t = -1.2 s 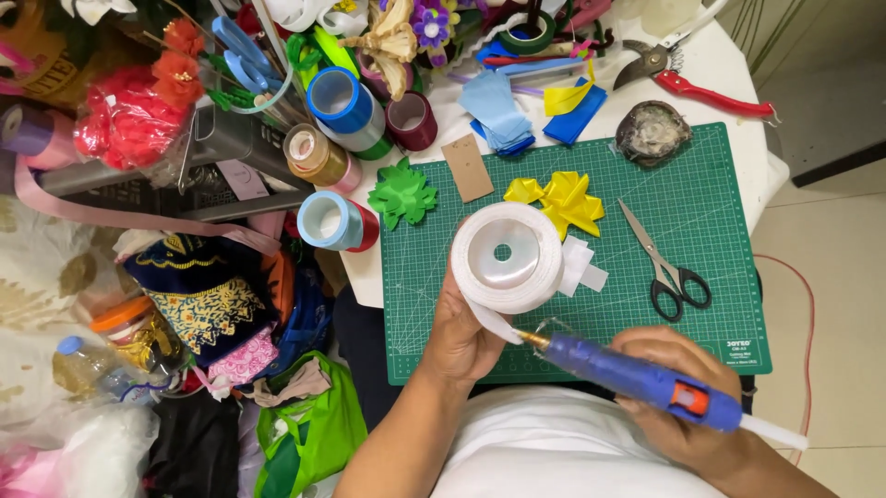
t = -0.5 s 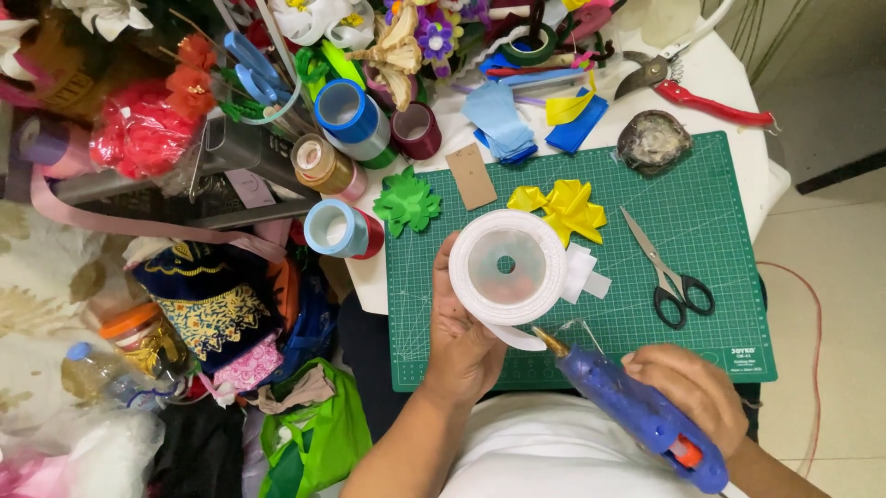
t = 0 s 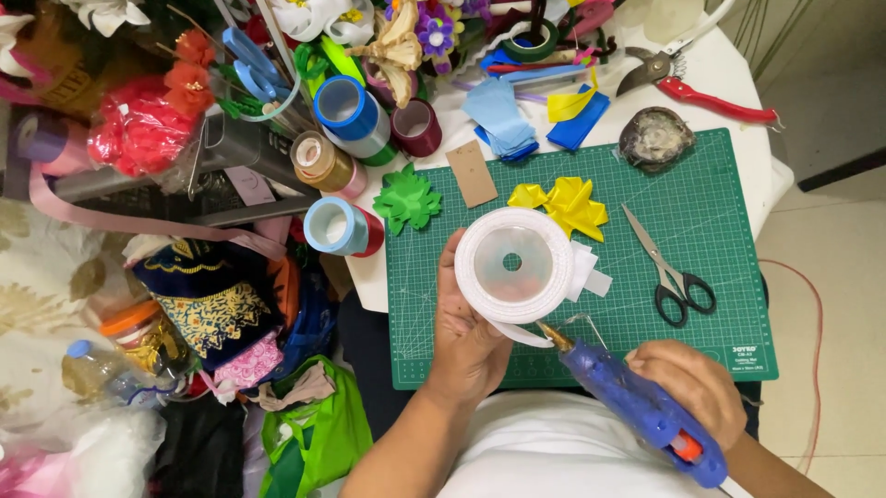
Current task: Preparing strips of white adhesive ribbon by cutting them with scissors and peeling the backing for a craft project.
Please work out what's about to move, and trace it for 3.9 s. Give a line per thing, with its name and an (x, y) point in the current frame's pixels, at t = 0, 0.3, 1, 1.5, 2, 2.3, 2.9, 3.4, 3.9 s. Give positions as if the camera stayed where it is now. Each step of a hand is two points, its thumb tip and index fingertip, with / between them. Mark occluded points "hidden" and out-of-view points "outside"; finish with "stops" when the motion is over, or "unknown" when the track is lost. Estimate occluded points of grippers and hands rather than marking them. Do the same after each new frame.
blue hot glue gun: (638, 404) (637, 403) (635, 404) (636, 407) (635, 404) (703, 344) (716, 160) stops
left hand: (501, 324)/(463, 236) (501, 321)/(463, 237) (501, 325)/(462, 238) (500, 323)/(461, 240) (500, 325)/(461, 239) (482, 295)/(442, 224) (482, 266)/(457, 239) (506, 274)/(462, 240) (506, 275)/(463, 242)
right hand: (634, 399)/(644, 362) (634, 413)/(644, 361) (637, 385)/(645, 363) (639, 387)/(641, 362) (640, 390)/(645, 362) (698, 336)/(705, 329) (696, 174)/(731, 157) (586, 370)/(588, 284) (554, 361)/(554, 296)

